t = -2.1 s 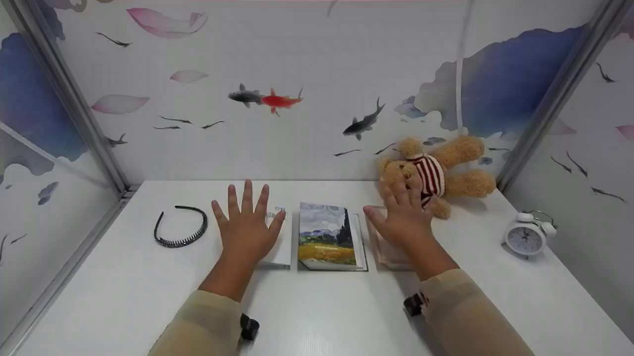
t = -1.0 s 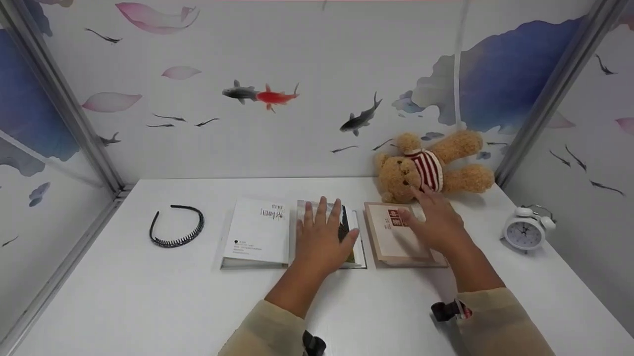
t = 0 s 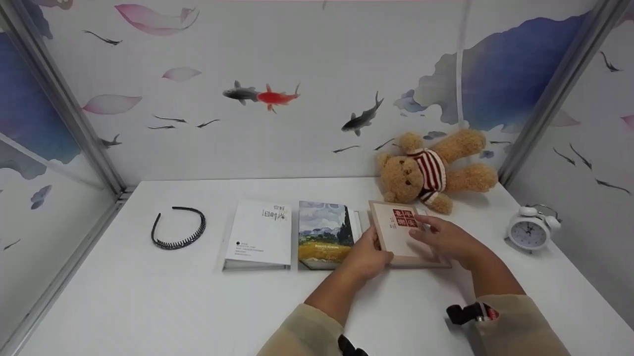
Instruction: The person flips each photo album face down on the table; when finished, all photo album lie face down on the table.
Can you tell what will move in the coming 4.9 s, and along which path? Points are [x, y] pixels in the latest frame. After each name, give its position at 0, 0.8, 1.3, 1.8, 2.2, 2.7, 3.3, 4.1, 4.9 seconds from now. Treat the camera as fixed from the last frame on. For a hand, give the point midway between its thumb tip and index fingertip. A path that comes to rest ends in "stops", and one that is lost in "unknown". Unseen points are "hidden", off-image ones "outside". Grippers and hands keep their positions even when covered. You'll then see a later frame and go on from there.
beige photo album with red characters: [406, 233] [399, 227] [395, 223] [398, 221] [405, 225] [410, 229] [410, 234] stops
left hand: [391, 237] [392, 220] [394, 211] [393, 209] [392, 225] [393, 235] [394, 235] [386, 223] [316, 207]
right hand: [415, 223] [399, 221] [395, 214] [407, 202] [414, 203] [426, 207] [431, 217] [416, 211] [362, 198]

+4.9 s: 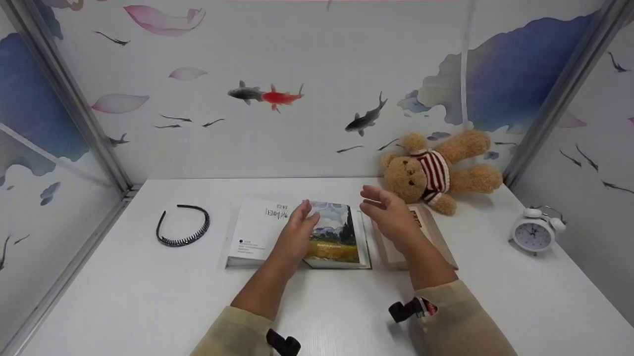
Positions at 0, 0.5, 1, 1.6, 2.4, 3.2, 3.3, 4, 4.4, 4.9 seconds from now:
photo album with landscape painting cover: [334, 235] [334, 235] [332, 230] [331, 226] [332, 219] [337, 222] [338, 221] [341, 224] [342, 226] [337, 232]
left hand: [318, 206] [310, 215] [313, 217] [317, 214] [334, 209] [330, 214] [330, 213] [337, 231] [337, 241] [332, 241]
right hand: [365, 198] [355, 213] [350, 219] [347, 217] [344, 201] [349, 206] [349, 206] [355, 207] [358, 212] [360, 225]

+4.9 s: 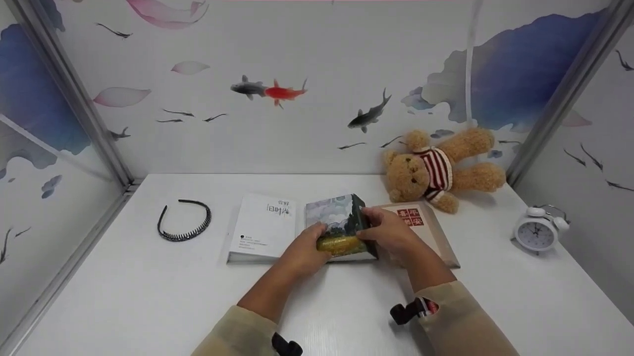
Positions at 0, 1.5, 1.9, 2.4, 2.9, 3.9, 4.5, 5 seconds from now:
white photo album: [263, 228] [263, 228] [264, 226] [264, 226] [264, 225] [267, 216] [275, 221] [266, 224]
left hand: [334, 237] [240, 212] [244, 225] [245, 223] [248, 217] [259, 209] [262, 226] [255, 228]
right hand: [362, 222] [295, 210] [286, 222] [284, 225] [283, 224] [284, 210] [297, 212] [284, 219]

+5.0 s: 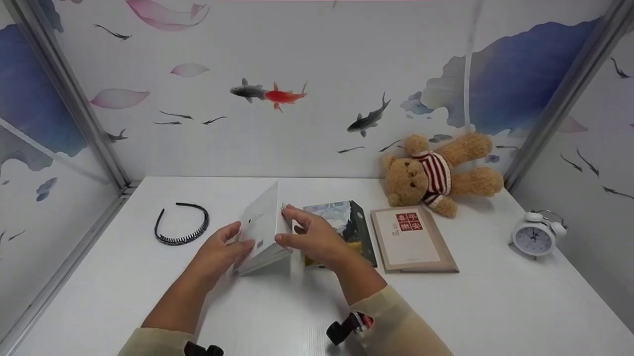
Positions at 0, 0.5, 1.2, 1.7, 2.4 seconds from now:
left hand: [254, 232] [245, 235] [246, 231] [263, 192] [293, 187]
right hand: [284, 224] [287, 228] [293, 225] [354, 184] [374, 189]

